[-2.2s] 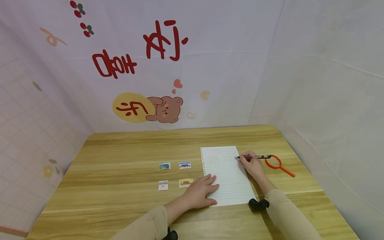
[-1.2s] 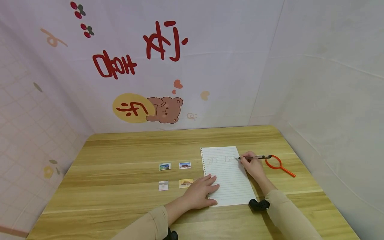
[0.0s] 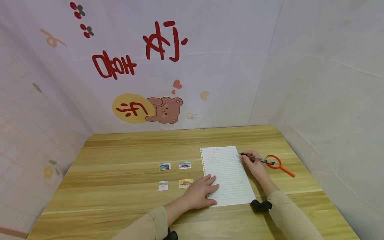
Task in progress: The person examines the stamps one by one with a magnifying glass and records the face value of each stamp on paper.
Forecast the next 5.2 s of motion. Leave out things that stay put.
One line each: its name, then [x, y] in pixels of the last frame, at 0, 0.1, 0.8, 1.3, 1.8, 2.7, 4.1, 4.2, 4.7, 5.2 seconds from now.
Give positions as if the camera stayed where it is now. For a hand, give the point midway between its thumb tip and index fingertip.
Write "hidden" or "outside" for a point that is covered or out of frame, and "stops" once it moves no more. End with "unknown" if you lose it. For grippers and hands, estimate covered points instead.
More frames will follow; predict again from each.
black pen: [256, 159] [256, 159] [256, 160] [254, 167] [254, 169] [262, 175] stops
right hand: [244, 156] [244, 156] [247, 156] [249, 155] [250, 156] [257, 165] [258, 165] [260, 164] [276, 160] [285, 163]

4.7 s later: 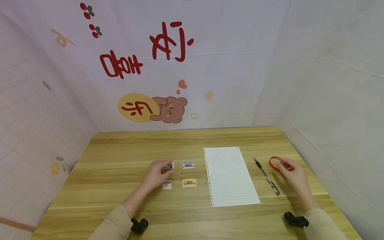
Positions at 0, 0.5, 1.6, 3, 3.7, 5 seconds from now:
orange-red magnifying glass: [281, 165] [281, 165] [284, 168] [280, 165] [220, 159] [177, 163]
left hand: [173, 168] [165, 165] stops
right hand: [280, 162] [289, 165] [292, 170] [288, 168] [226, 161] [181, 163]

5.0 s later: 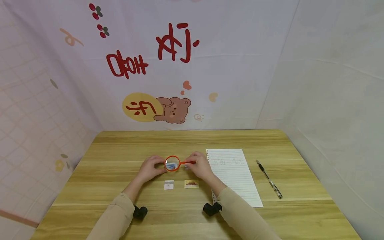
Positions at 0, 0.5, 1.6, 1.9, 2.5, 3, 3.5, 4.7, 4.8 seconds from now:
orange-red magnifying glass: [179, 163] [180, 164] [182, 165] [183, 165] [197, 162] [232, 159] [269, 160] [285, 170] [285, 170]
right hand: [184, 164] [184, 165] [187, 166] [187, 166] [202, 164] [238, 162] [276, 164] [292, 174] [292, 174]

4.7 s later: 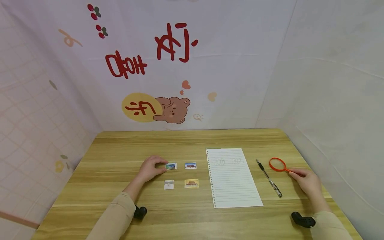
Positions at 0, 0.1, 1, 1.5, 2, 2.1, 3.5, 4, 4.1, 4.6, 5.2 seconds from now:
black pen: [269, 179] [269, 179] [269, 179] [269, 179] [269, 179] [269, 179] [268, 177] [265, 175] [264, 175] [256, 173] [257, 166]
left hand: [167, 167] [167, 167] [167, 167] [167, 166] [180, 166] [184, 168] [221, 194] stops
right hand: [292, 173] [292, 173] [286, 169] [270, 170] [266, 171] [265, 170] [265, 171] [260, 167] [259, 166] [254, 161] [244, 159]

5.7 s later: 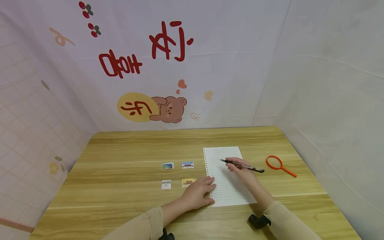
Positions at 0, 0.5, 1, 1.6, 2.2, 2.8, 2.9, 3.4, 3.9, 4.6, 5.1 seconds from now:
black pen: [242, 165] [235, 167] stops
right hand: [228, 163] [221, 168] [219, 168] [216, 170] [216, 173] [218, 173] [218, 173] [220, 172] [220, 170] [218, 170] [220, 173]

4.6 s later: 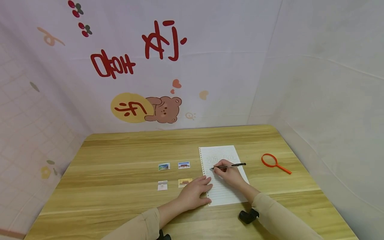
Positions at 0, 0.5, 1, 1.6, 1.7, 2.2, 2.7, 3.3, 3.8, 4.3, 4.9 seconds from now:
black pen: [228, 166] [229, 167] [230, 167] [232, 165] [232, 165] [231, 167] [233, 165] [232, 165] [235, 165] stops
right hand: [215, 169] [216, 172] [217, 173] [218, 169] [218, 169] [219, 172] [221, 171] [219, 169] [221, 168] stops

